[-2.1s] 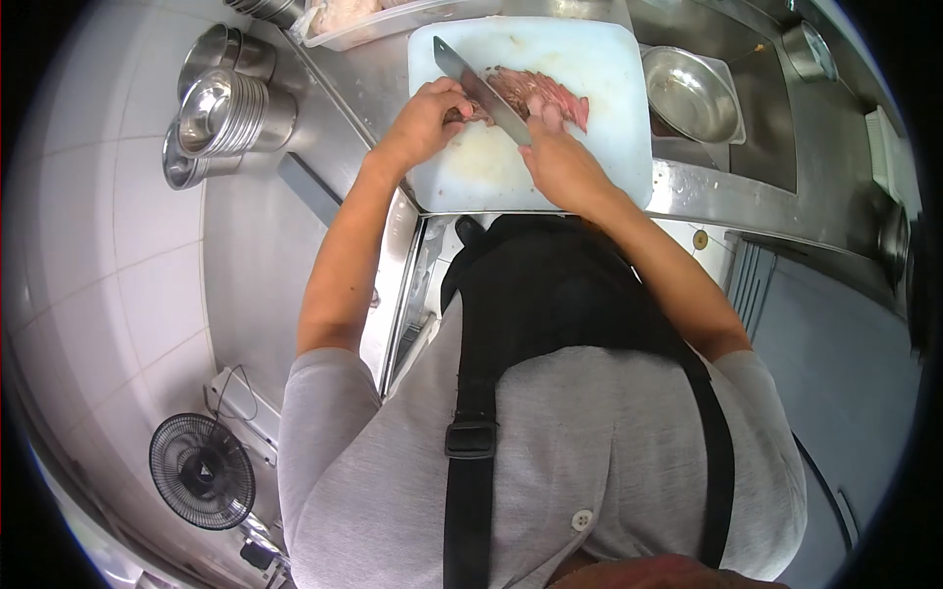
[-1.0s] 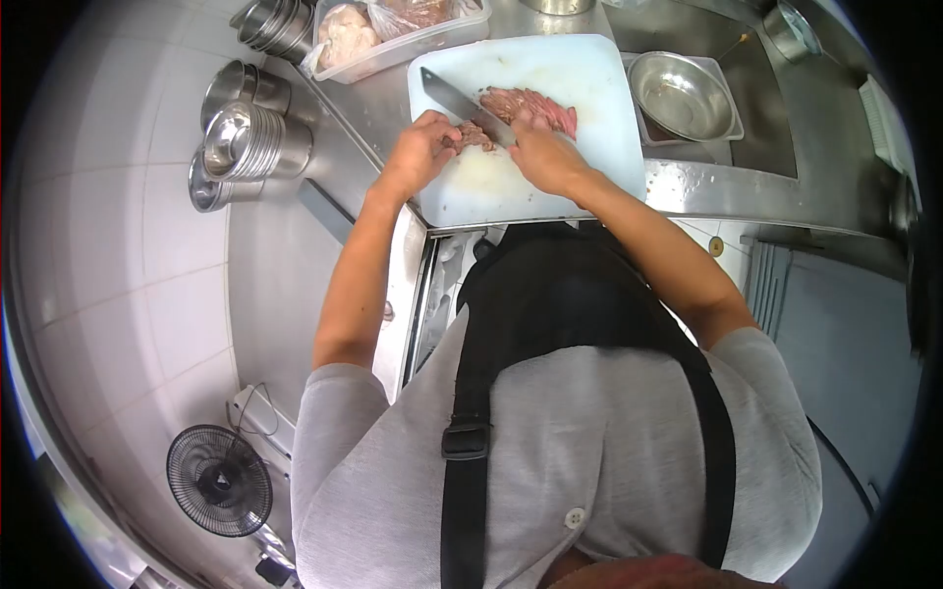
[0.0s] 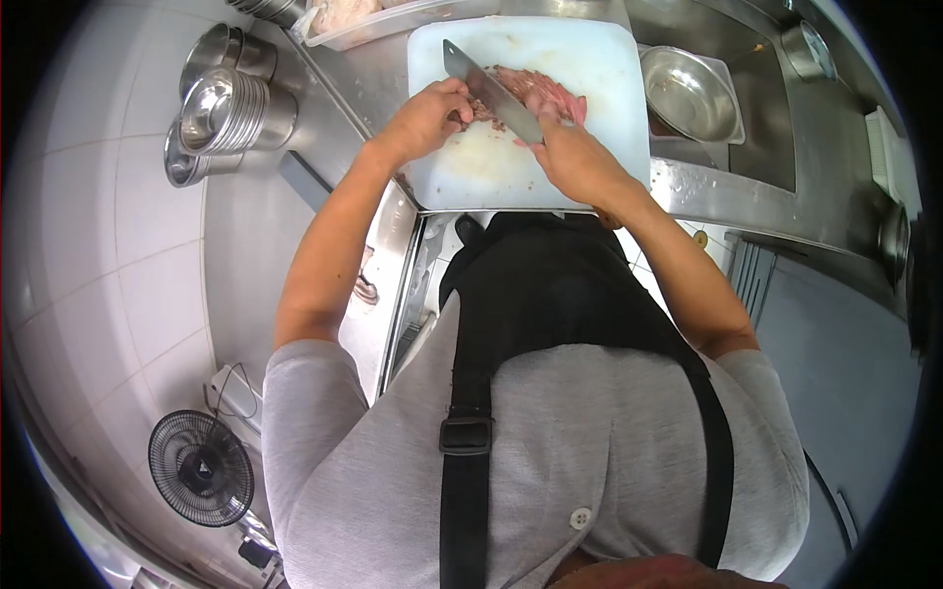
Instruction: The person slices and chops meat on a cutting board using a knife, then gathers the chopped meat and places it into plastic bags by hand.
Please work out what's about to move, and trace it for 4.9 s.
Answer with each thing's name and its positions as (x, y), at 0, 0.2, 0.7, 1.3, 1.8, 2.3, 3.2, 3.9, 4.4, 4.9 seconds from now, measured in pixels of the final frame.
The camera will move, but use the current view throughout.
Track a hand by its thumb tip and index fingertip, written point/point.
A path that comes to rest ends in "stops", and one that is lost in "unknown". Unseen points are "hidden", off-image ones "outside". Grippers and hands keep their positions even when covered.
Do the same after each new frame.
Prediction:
large steel kitchen knife: (498, 97) (492, 93) (475, 84) (488, 92) (468, 91) (468, 89) (464, 96) (455, 91) (461, 103) (459, 105)
left hand: (452, 129)/(464, 120) (454, 127)/(464, 119) (454, 129)/(461, 120) (476, 116)/(481, 111) (473, 110)/(474, 104) (461, 131)/(460, 124) (460, 130)/(460, 123) (455, 124)/(453, 119) stops
right hand: (536, 144)/(542, 113) (529, 138)/(536, 108) (512, 127)/(521, 112) (520, 134)/(514, 93) (494, 122)/(493, 88) (515, 126)/(513, 97) (512, 139)/(515, 120) (504, 139)/(504, 127) (511, 147)/(507, 132) (507, 150)/(504, 137)

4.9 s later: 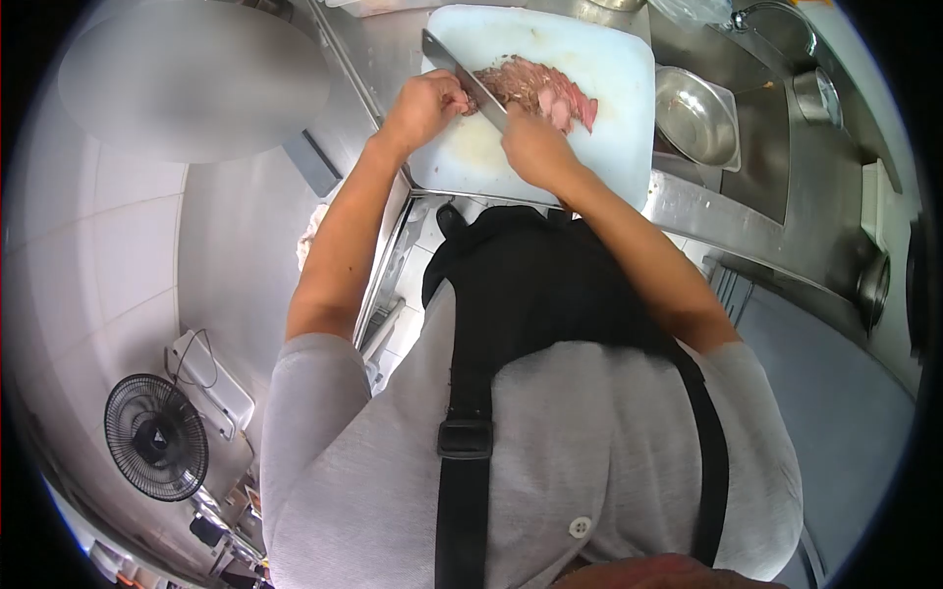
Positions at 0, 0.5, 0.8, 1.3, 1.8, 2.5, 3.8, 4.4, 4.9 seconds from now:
large steel kitchen knife: (473, 87) (478, 91) (476, 85) (461, 87) (464, 85) (476, 90) (628, 100) stops
left hand: (460, 111)/(463, 104) (458, 105)/(460, 98) (461, 109)/(458, 101) (455, 103)/(452, 96) (451, 102)/(452, 98) (455, 105)/(451, 98) (536, 117)/(528, 70) (571, 120)/(562, 105) (525, 77)/(513, 49)
right hand: (514, 139)/(512, 126) (518, 138)/(517, 124) (519, 132)/(519, 118) (502, 133)/(503, 124) (509, 130)/(508, 118) (513, 137)/(515, 127) (638, 153)/(648, 147) (630, 155)/(637, 143) (636, 152)/(642, 141)

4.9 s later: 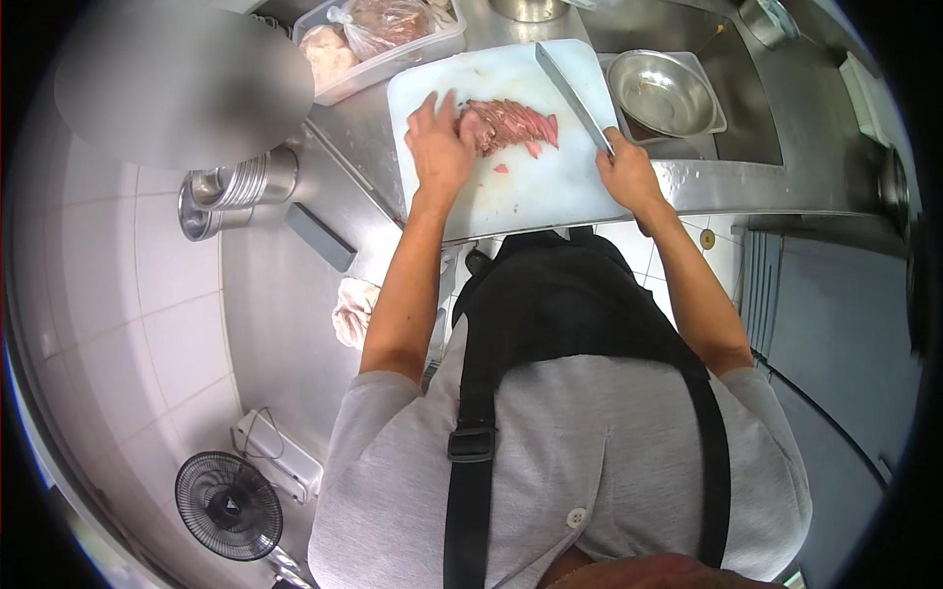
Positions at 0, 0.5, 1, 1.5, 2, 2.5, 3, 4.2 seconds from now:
large steel kitchen knife: (579, 106) (571, 106) (567, 100) (552, 94) (540, 104) (538, 101) (534, 101) (529, 106)
left hand: (476, 119)/(458, 98) (532, 133)/(491, 88) (562, 138)/(545, 101) (532, 135)/(533, 123) (521, 133)/(524, 117) (516, 133)/(520, 116) (515, 135)/(518, 115) (513, 133)/(505, 119)
right hand: (601, 151)/(606, 137) (598, 148)/(603, 140) (595, 147)/(602, 138) (585, 142)/(592, 135) (573, 147)/(579, 138) (573, 142)/(579, 135) (570, 143)/(572, 130) (572, 146)/(572, 128)

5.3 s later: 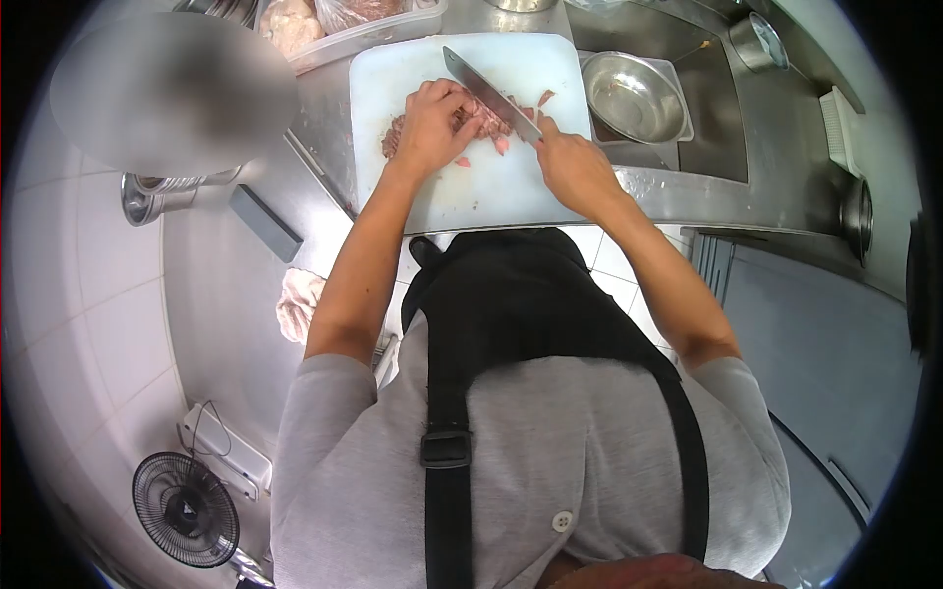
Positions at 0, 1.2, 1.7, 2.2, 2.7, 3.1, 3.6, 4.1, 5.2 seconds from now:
large steel kitchen knife: (500, 103) (496, 112) (490, 100) (478, 108) (484, 116) (471, 99) (476, 89) (471, 87) (458, 85)
left hand: (477, 121)/(471, 107) (472, 127)/(469, 110) (464, 123)/(460, 110) (457, 128)/(456, 110) (458, 127)/(454, 111) (447, 125)/(443, 108) (444, 138)/(442, 121) (463, 138)/(444, 120) (441, 138)/(434, 121)
right hand: (544, 146)/(546, 128) (539, 168)/(553, 161) (522, 153)/(537, 137) (509, 159)/(525, 147) (519, 170)/(534, 159) (501, 144)/(518, 130) (510, 154)/(527, 139) (503, 151)/(521, 144) (489, 153)/(507, 141)

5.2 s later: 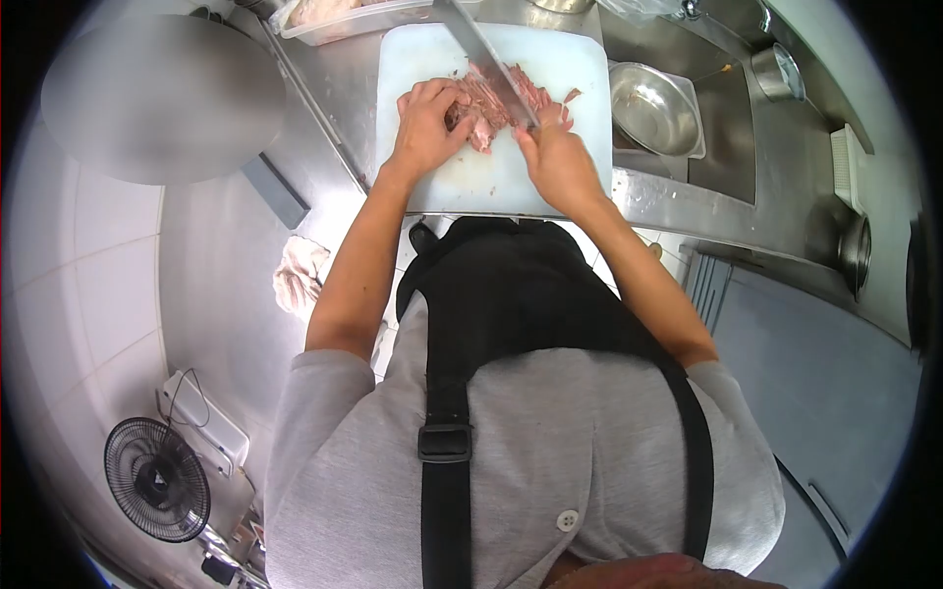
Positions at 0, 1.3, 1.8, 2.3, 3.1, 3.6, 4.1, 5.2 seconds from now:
large steel kitchen knife: (494, 69) (481, 87) (476, 91) (476, 96) (479, 88) (474, 97) (471, 107) (458, 104)
left hand: (468, 119)/(463, 102) (466, 122)/(448, 100) (463, 124)/(444, 102) (461, 124)/(441, 104) (449, 138)/(434, 114) (453, 136)/(441, 118) (452, 135)/(440, 117) (425, 139)/(416, 115)
right hand: (516, 139)/(533, 130) (511, 139)/(528, 128) (509, 142)/(526, 131) (510, 146)/(524, 133) (508, 150)/(526, 141) (505, 156)/(522, 144) (499, 161)/(518, 156) (490, 161)/(510, 150)

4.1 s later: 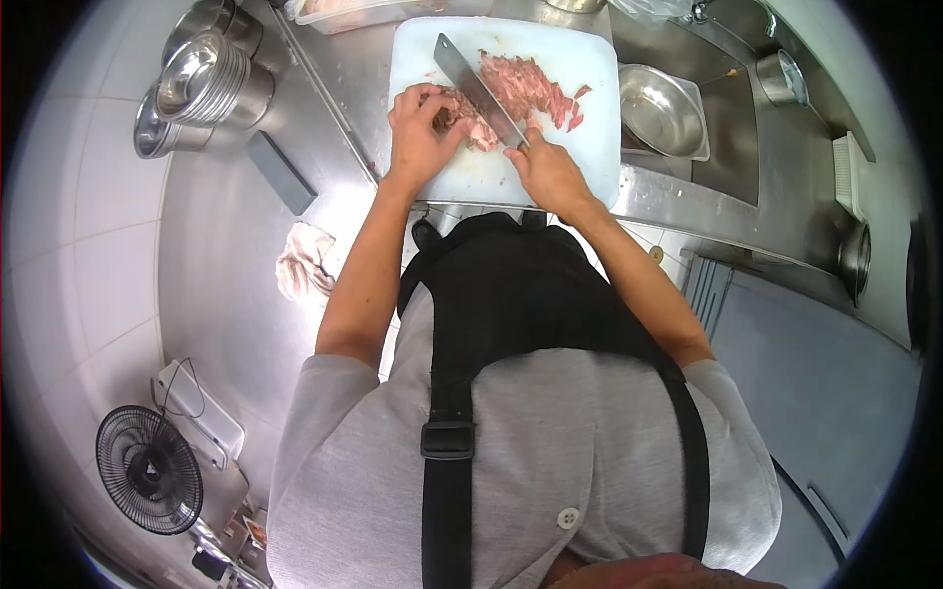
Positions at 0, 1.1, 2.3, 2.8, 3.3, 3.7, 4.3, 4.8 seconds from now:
large steel kitchen knife: (485, 97) (472, 93) (487, 106) (489, 84) (481, 97) (467, 101) (462, 94) (456, 98)
left hand: (464, 124)/(453, 105) (438, 127)/(430, 103) (485, 133)/(458, 100) (442, 139)/(441, 111) (450, 137)/(443, 115) (457, 131)/(443, 112) (442, 133)/(438, 111) (451, 135)/(454, 118)
right hand: (511, 151)/(529, 147) (503, 150)/(523, 140) (520, 157)/(535, 140) (519, 147)/(535, 137) (510, 152)/(524, 137) (497, 154)/(514, 143) (493, 143)/(510, 130) (490, 144)/(504, 138)

